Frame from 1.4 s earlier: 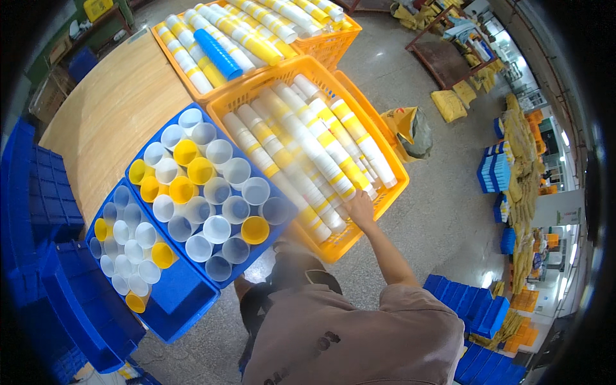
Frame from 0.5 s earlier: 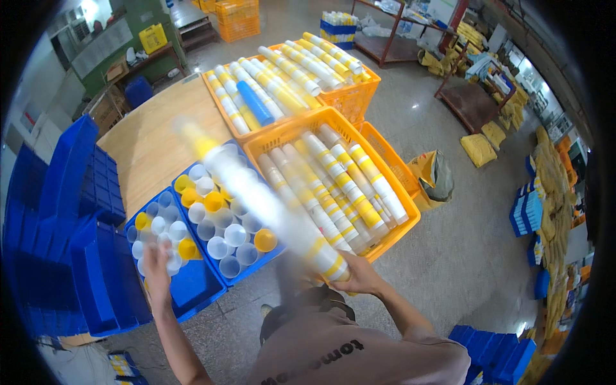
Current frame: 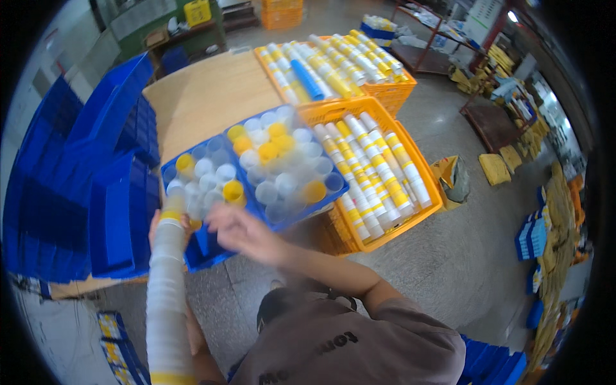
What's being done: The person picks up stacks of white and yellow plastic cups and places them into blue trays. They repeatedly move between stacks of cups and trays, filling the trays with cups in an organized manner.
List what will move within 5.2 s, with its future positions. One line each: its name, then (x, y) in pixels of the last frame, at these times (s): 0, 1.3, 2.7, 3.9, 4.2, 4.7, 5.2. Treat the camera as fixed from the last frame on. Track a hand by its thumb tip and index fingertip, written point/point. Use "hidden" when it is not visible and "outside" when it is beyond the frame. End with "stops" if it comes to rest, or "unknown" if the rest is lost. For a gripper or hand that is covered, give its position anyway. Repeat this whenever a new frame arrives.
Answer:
stack of white and yellow cups: (168, 289) (189, 336) (174, 336) (168, 347) (145, 342) (195, 247) (341, 139)
yellow plastic cup: hidden (194, 257) (197, 226) (197, 226) (197, 226) (197, 226) (209, 237)
left hand: (157, 209)/(180, 206) (186, 270)/(202, 277) (186, 282)/(189, 279) (170, 316)/(170, 296) (137, 310)/(152, 299) (153, 207)/(162, 210) (182, 231)/(182, 228)
right hand: (219, 238)/(209, 214) (196, 253)/(193, 262) (235, 256)/(223, 225) (201, 290)/(175, 275) (190, 257)/(190, 222) (200, 264)/(198, 255) (347, 162)/(357, 143)

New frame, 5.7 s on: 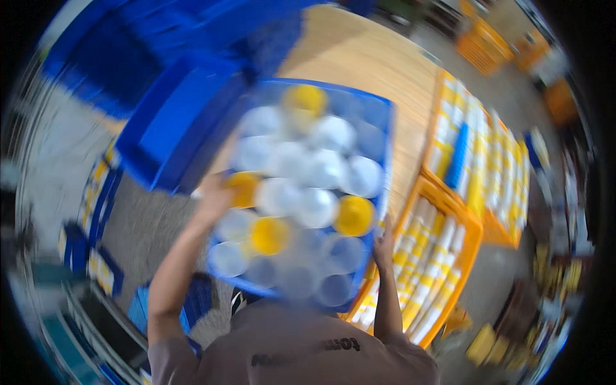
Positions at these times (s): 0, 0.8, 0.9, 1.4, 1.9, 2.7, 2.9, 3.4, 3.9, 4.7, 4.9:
blue tray of cups: (300, 193) (266, 248) (237, 269) (137, 290) (94, 213) (51, 176) (50, 171) (75, 149) (96, 140) stops
blue tray of cups: (309, 219) (226, 209) (202, 229) (125, 278) (96, 225) hidden hidden hidden hidden hidden hidden
yellow plastic cup: (269, 236) (272, 283) (245, 304) (158, 319) (107, 229) (59, 201) (59, 195) (86, 161) (106, 154) hidden hidden
left hand: (241, 191)/(244, 184) (228, 257)/(228, 236) (202, 278)/(202, 256) (135, 312)/(137, 300) (90, 231)/(97, 231) (53, 206)/(58, 208) (54, 202)/(59, 205) (78, 165)/(81, 169) (98, 160)/(101, 163) (29, 160)/(31, 161) (22, 184)/(22, 183)
right hand: (373, 228)/(386, 214) (257, 216)/(263, 199) (234, 230)/(241, 213) (163, 259)/(169, 249) (119, 187)/(125, 188) (57, 163)/(63, 167) (56, 157)/(62, 161) (91, 137)/(94, 143) (110, 135)/(118, 134) (123, 210)/(125, 218) (122, 225)/(128, 229)

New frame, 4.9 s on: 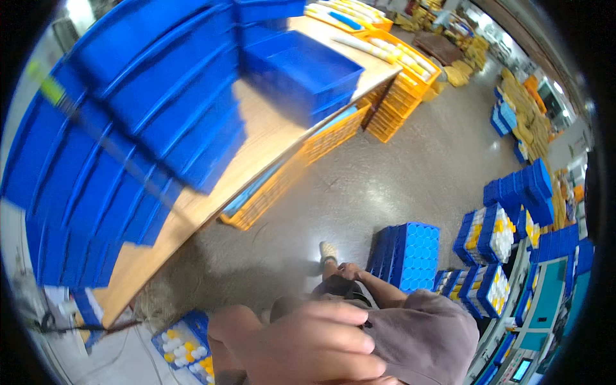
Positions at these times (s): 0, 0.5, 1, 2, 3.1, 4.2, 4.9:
stack of white and yellow cups: (364, 47) (364, 47) (364, 47) (375, 32) (379, 52) (383, 62) (376, 63)
blue plastic tray: (300, 69) (311, 66) (341, 69) (364, 55) stops
white plastic cup: hidden hidden hidden hidden hidden (354, 45) (341, 39)
left hand: outside/(364, 384) (391, 95)/(386, 79) (320, 45)/(318, 47) (360, 34)/(345, 34) (364, 26)/(367, 32) (363, 46)/(370, 52) (355, 46)/(362, 49)
right hand: (334, 275)/(337, 271) (359, 70)/(366, 64) (382, 63)/(381, 62) (397, 46)/(395, 39) (350, 35)/(349, 41) (356, 47)/(353, 52) (349, 38)/(342, 46)

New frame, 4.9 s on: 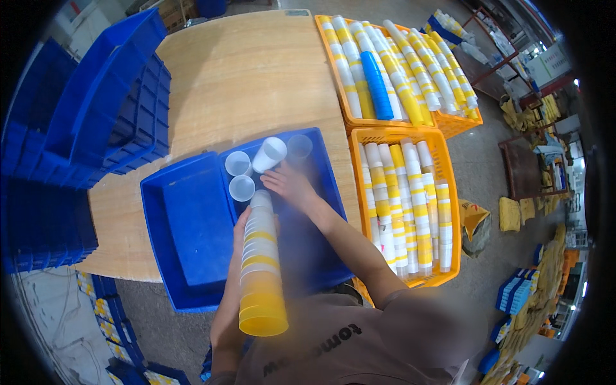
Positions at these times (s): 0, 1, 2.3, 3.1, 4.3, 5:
stack of white and yellow cups: (260, 262) (263, 271) (249, 283) (257, 292) (261, 295) (244, 319)
white plastic cup: (269, 154) (285, 152) stops
yellow plastic cup: hidden hidden hidden hidden (269, 241) (274, 209)
left hand: (251, 204)/(273, 211) (260, 212)/(285, 221) (249, 239)/(263, 246) (247, 248)/(267, 253) (277, 273)/(274, 267) (248, 295)/(256, 285)
right hand: (283, 161)/(271, 165) (290, 178)/(282, 186) (258, 213)/(246, 221) (305, 178)/(292, 183) (267, 235)/(261, 237) (277, 224)/(269, 229)

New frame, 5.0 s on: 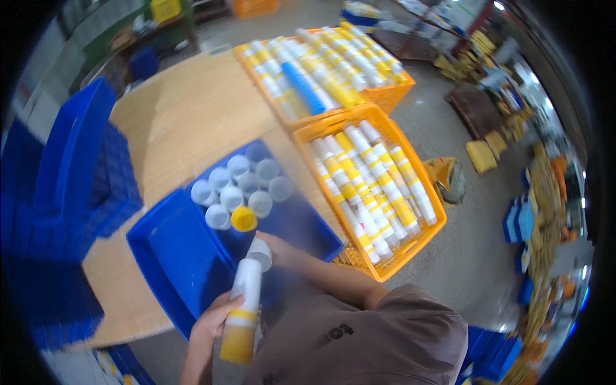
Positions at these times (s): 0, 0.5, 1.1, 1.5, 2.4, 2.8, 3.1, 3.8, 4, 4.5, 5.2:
stack of white and yellow cups: (243, 310) (255, 275) (269, 287) (268, 288) (274, 305) (284, 291) (285, 288) (276, 283) (283, 284) (282, 286) hidden
left hand: (245, 298)/(252, 291) (250, 264)/(264, 270) (278, 278)/(277, 280) (282, 282)/(265, 279) (280, 313)/(284, 309) (297, 317)/(276, 300) (286, 306)/(277, 311) (263, 308)/(260, 308) (277, 307)/(272, 309) (271, 315)/(265, 327) (253, 271)/(239, 272)
right hand: (253, 233)/(249, 240) (256, 237)/(249, 248) (260, 248)/(254, 255) (254, 243)/(251, 241) (255, 263)/(252, 276) (277, 264)/(268, 275) (278, 253)/(266, 265) (310, 228)/(291, 235) (285, 250)/(270, 263) (287, 251)/(274, 260) (308, 250)/(297, 251)

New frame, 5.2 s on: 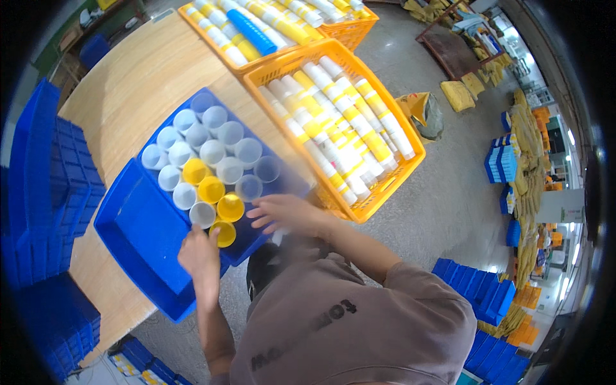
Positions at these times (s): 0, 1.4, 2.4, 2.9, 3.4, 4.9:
second stack of white and yellow cups: hidden (256, 348) (292, 382) (305, 373) (302, 377) (235, 377)
left hand: (216, 231)/(202, 234) (184, 375)/(181, 362) (256, 338)/(265, 317) (289, 315)/(276, 294) (274, 335)/(257, 323) (209, 347)/(210, 323)
right hand: (267, 197)/(259, 200) (307, 336)/(275, 334) (282, 200)/(264, 193) (274, 269)/(257, 272) (274, 225)/(245, 199) (240, 259)/(203, 233)

